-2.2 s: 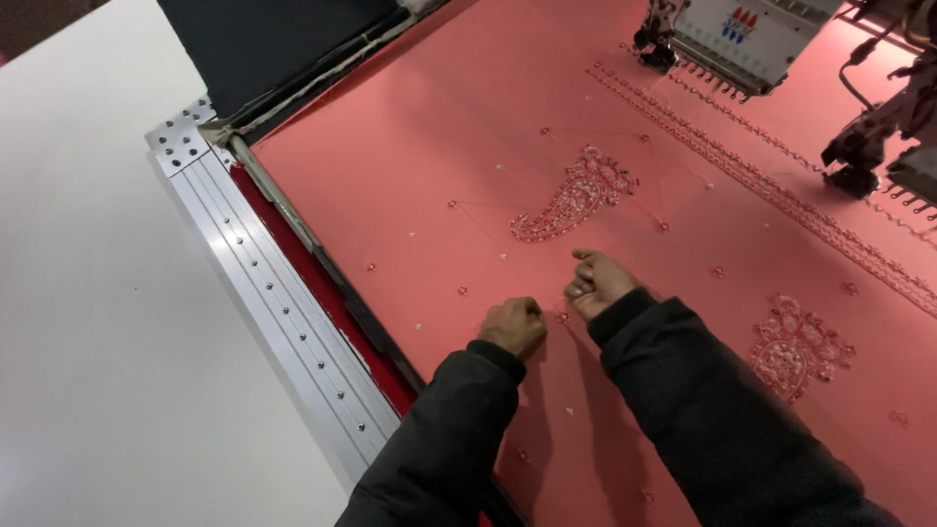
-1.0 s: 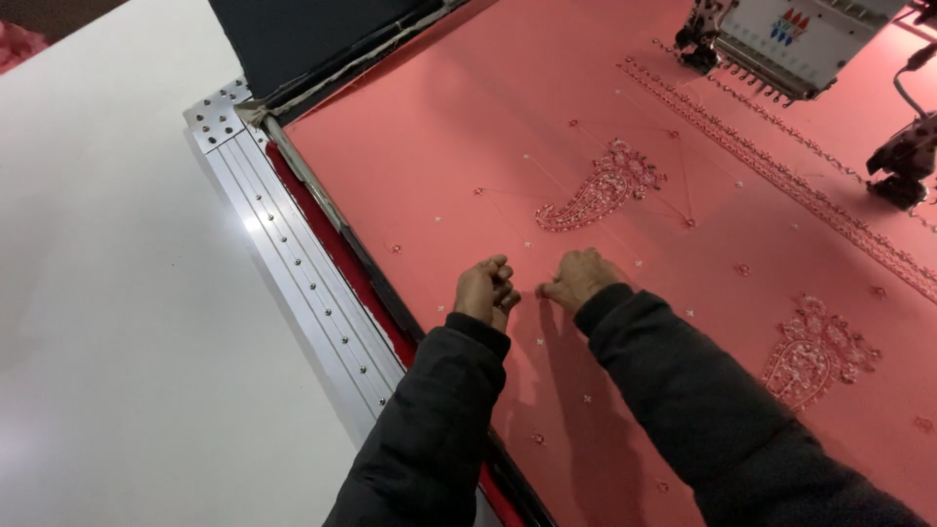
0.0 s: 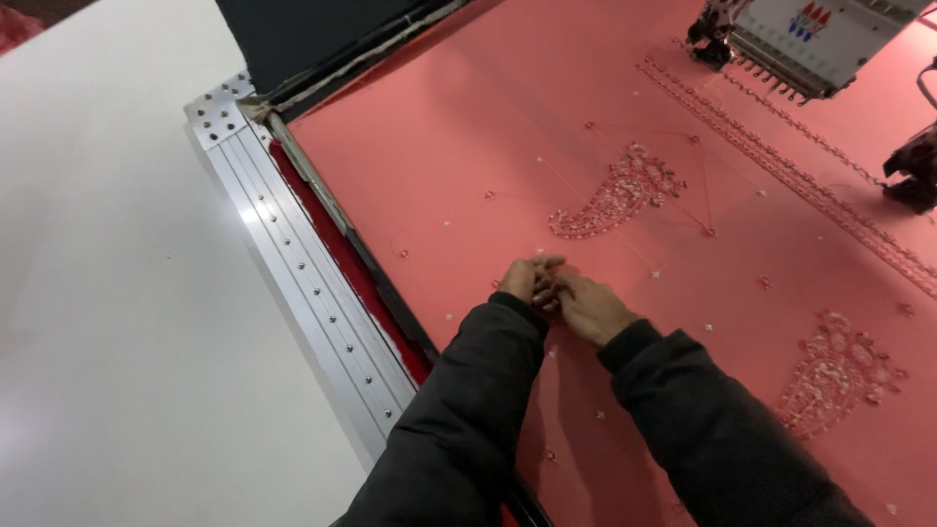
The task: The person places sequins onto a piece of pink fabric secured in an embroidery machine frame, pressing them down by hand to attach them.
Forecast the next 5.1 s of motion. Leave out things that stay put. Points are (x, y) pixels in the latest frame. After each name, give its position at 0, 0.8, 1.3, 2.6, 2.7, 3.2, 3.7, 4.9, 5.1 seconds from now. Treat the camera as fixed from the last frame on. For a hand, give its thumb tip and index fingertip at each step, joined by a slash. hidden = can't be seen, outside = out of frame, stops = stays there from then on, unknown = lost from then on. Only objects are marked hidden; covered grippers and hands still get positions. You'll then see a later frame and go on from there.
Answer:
left hand: (543, 272)/(562, 265) (504, 274)/(513, 261) (462, 236)/(473, 231) (498, 252)/(507, 255) (491, 245)/(502, 249) (493, 208)/(503, 201) (517, 209)/(519, 208) (477, 216)/(479, 210) (471, 225)/(456, 216)
right hand: (560, 291)/(551, 290) (557, 290)/(546, 295) (503, 224)/(525, 239) (510, 263)/(492, 267) (524, 267)/(507, 279) (539, 205)/(550, 198) (535, 216)/(551, 210) (536, 237)/(519, 238) (537, 217)/(532, 211)

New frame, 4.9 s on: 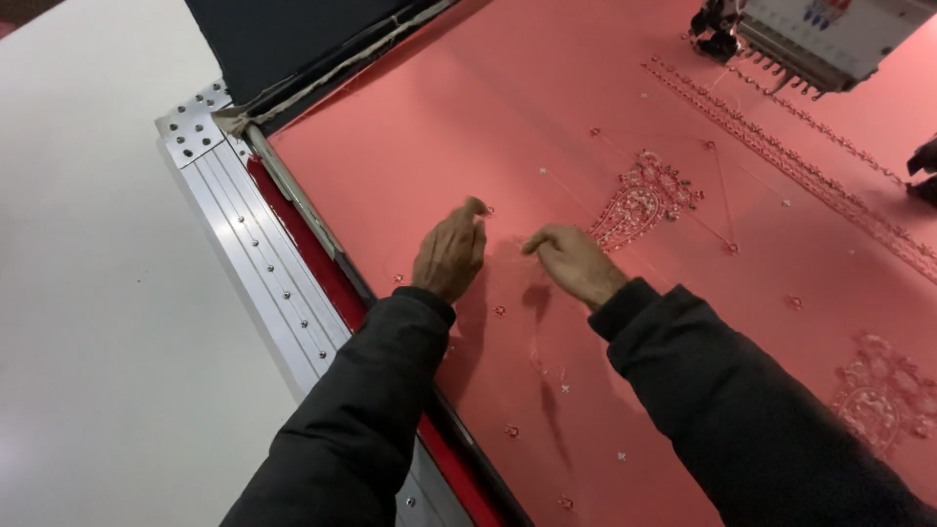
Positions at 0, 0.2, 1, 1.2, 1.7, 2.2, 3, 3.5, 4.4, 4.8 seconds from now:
left hand: (480, 227)/(481, 220) (473, 234)/(456, 225) (493, 230)/(487, 226) (498, 231)/(476, 221) (468, 200)/(478, 204) (480, 226)/(484, 230) (531, 191)/(507, 187) (530, 187)/(523, 189) (654, 287)/(674, 283) (599, 255)/(622, 264)
right hand: (545, 248)/(526, 249) (544, 226)/(539, 219) (526, 217)/(520, 208) (516, 219)/(512, 209) (496, 215)/(489, 216) (506, 241)/(502, 249) (558, 190)/(570, 204) (575, 207)/(560, 201) (736, 241)/(733, 232) (641, 288)/(620, 277)

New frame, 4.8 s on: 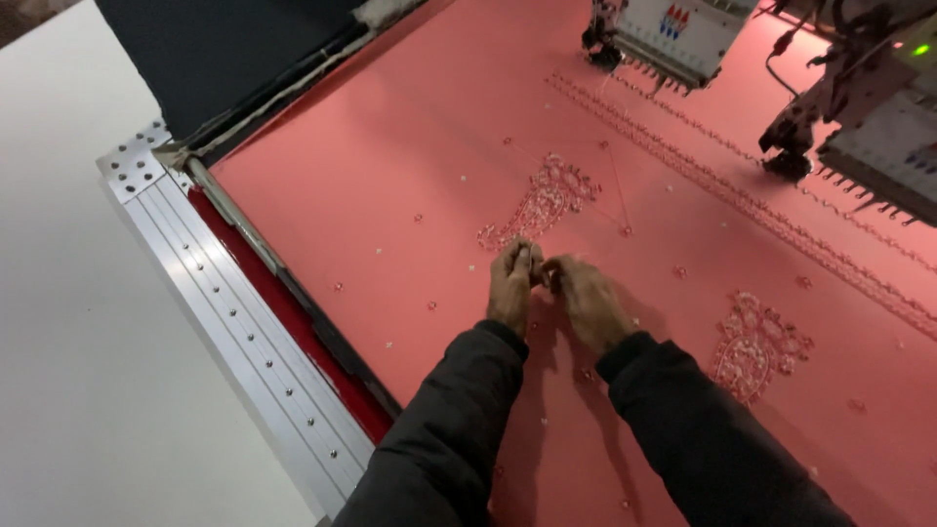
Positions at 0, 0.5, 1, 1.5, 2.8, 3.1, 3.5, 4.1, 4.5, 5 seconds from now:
left hand: (525, 254)/(546, 260) (518, 282)/(529, 283) (572, 319)/(565, 330) (569, 302)/(562, 316) (503, 318)/(510, 315) (534, 299)/(534, 305) (544, 276)/(541, 273) (546, 328)/(563, 329) (546, 298)/(554, 288) (531, 308)/(528, 290)
right hand: (563, 279)/(545, 272) (573, 305)/(557, 301) (590, 305)/(591, 309) (578, 298)/(582, 314) (571, 277)/(559, 281) (520, 259)/(528, 268) (533, 217)/(536, 219) (573, 273)/(558, 272) (544, 336)/(524, 302) (545, 316)/(530, 327)

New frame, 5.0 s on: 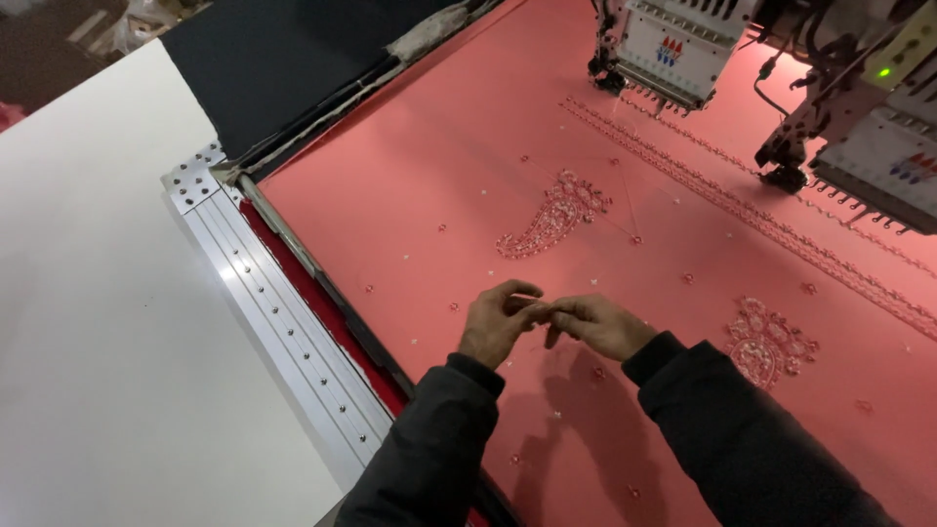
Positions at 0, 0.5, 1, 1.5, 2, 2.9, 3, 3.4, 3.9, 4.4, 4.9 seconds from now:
loose pink thread wisp: hidden (517, 328) (540, 364) hidden hidden hidden hidden hidden hidden hidden hidden
left hand: (541, 306)/(538, 290) (566, 401)/(538, 353) (446, 358)/(457, 343) (493, 354)/(500, 324) (561, 318)/(564, 299) (611, 277)/(600, 267) (605, 279)/(597, 265) (611, 292)/(612, 288) (589, 283)/(591, 290) (592, 282)/(592, 288) (559, 223)/(567, 218)
right hand: (553, 312)/(540, 323) (552, 380)/(535, 330) (499, 434)/(489, 375) (520, 403)/(514, 348) (615, 322)/(613, 319) (628, 238)/(618, 245) (628, 242)/(614, 248) (628, 271)/(620, 270) (596, 214)/(619, 216) (594, 225)/(611, 230) (598, 224)/(584, 228)

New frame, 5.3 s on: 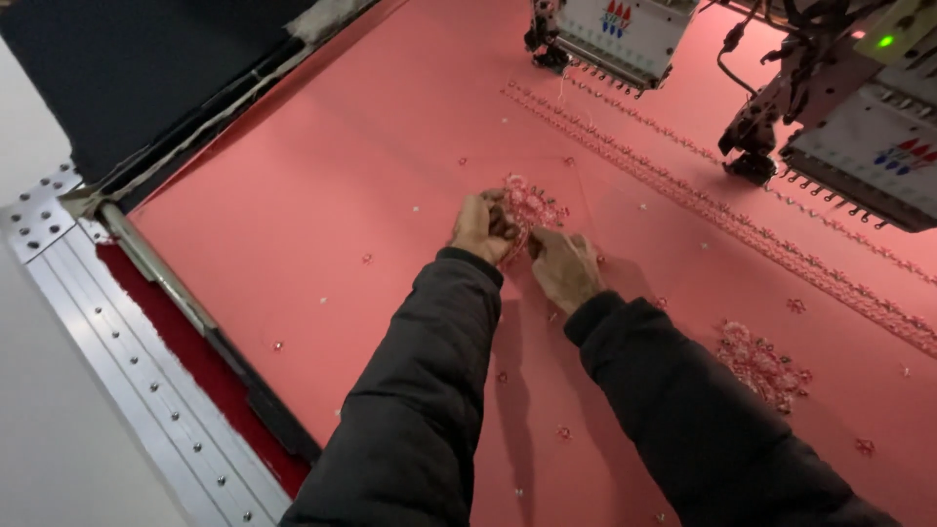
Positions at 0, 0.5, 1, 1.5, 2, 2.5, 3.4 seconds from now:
left hand: (498, 206)/(503, 195) (509, 270)/(518, 250) (497, 235)/(513, 227) (529, 196)/(546, 192) (549, 200)/(562, 194) (531, 210)/(540, 208) (548, 191)/(539, 160)
right hand: (542, 264)/(532, 258) (562, 287)/(550, 295) (549, 213)/(585, 209) (581, 211)/(575, 214) (563, 249)/(560, 267) (615, 189)/(622, 202) (592, 200)/(585, 206)

